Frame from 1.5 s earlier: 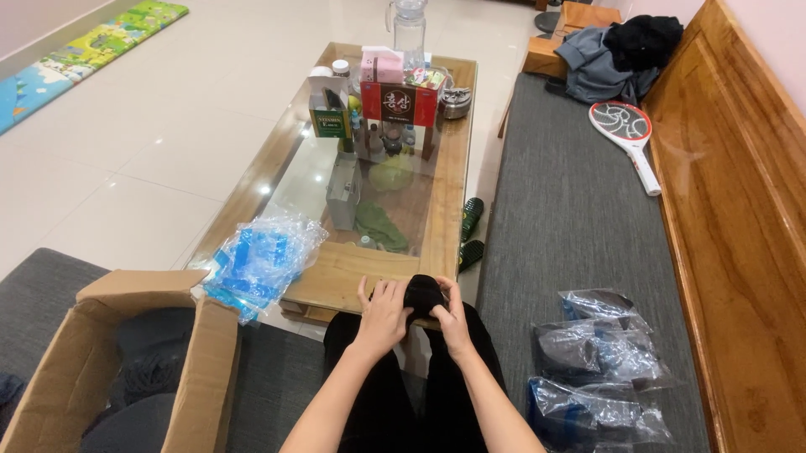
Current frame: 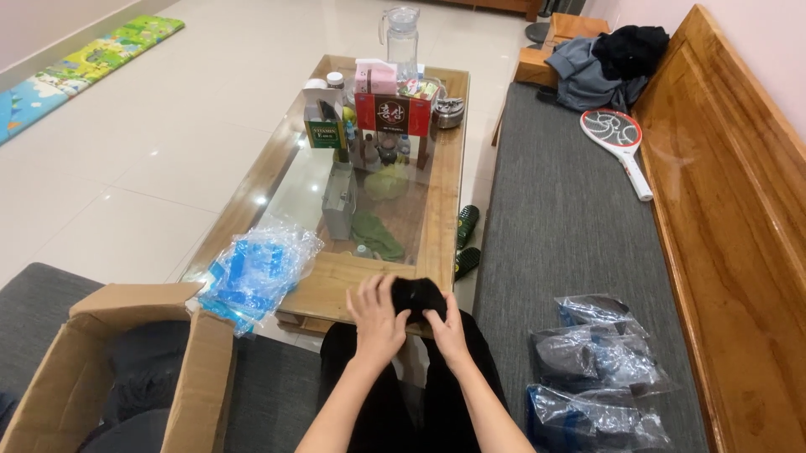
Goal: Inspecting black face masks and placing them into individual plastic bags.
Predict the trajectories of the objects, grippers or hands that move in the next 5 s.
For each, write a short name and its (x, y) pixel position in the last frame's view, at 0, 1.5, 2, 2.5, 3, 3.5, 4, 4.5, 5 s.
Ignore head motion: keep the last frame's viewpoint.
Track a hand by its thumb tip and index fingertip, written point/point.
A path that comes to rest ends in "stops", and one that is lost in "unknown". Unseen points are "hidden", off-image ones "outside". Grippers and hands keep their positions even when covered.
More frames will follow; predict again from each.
stack of black face masks: (417, 297) (421, 307) (420, 306) (427, 309) (438, 309) (426, 316) (420, 322) (423, 324) (429, 317)
clear plastic bag with blue print: hidden hidden (265, 267) (287, 265) (369, 293) (373, 290) (372, 289) (377, 286) (390, 286)
left hand: (406, 312)/(395, 274) (303, 288)/(278, 266) (285, 290)/(284, 287) (316, 283)/(321, 276) (396, 322)/(384, 310) (394, 316)/(390, 310) (379, 307)/(380, 306) (395, 312)/(398, 307) (418, 328)/(424, 318)
right hand: (423, 311)/(426, 300) (428, 309)/(420, 308) (428, 310)/(421, 305) (429, 309)/(433, 304) (437, 312)/(446, 300) (423, 318)/(434, 314) (417, 325)/(429, 318) (420, 328)/(431, 318) (429, 314)/(438, 312)

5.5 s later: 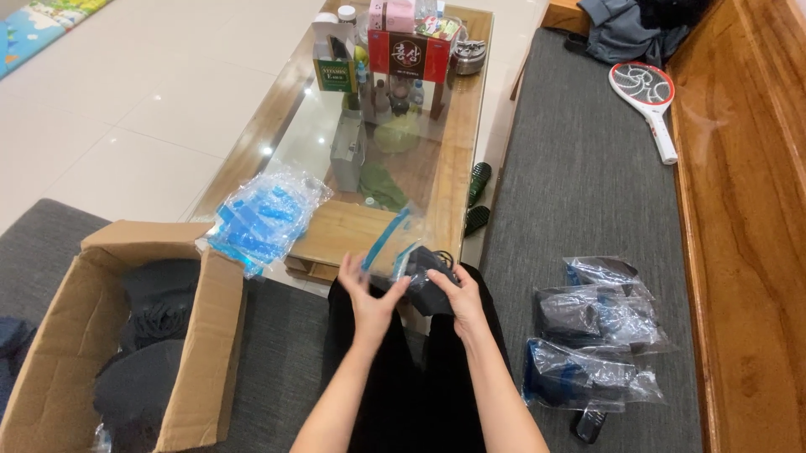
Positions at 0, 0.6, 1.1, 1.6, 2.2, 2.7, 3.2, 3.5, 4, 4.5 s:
stack of black face masks: (429, 281) (419, 296) (431, 292) (431, 290) (435, 284) (428, 295) (424, 291) (425, 292) (419, 283) (405, 276)
clear plastic bag with blue print: (397, 249) (369, 258) (389, 238) (408, 257) (404, 262) (395, 275) stops
left hand: (409, 280)/(350, 256) (391, 275)/(408, 279) (424, 271)/(420, 271) (401, 267)/(409, 291) (416, 283)/(417, 301) (377, 280)/(387, 285) (398, 286)/(400, 286) (406, 295)/(398, 291) (422, 300)/(413, 295) (422, 299)/(411, 289)
right hand: (428, 272)/(438, 269) (419, 275)/(424, 279) (433, 270)/(437, 272) (438, 273)/(442, 281) (427, 276)/(442, 271) (420, 288)/(433, 279) (424, 279)/(430, 271) (425, 297)/(433, 270) (424, 281)/(437, 276) (415, 291)/(425, 277)

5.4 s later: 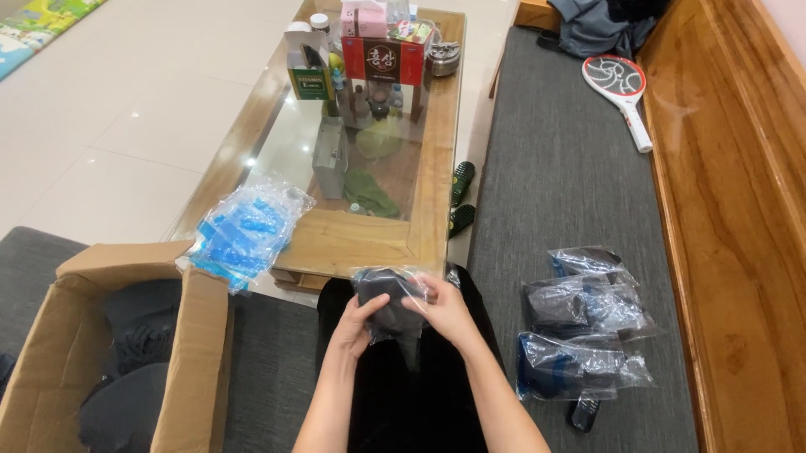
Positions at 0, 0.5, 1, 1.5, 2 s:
stack of black face masks: (390, 301) (386, 281) (411, 270) (409, 260) (408, 262)
clear plastic bag with blue print: (390, 299) (390, 273) (411, 260) stops
left hand: (388, 297)/(383, 287) (367, 274)/(376, 268) (410, 280)/(392, 241) (399, 268)/(398, 241) (401, 263)/(398, 246)
right hand: (402, 306)/(408, 280) (386, 294)/(400, 274) (406, 282)/(415, 252) (408, 274)/(422, 244) (410, 273)/(423, 239)

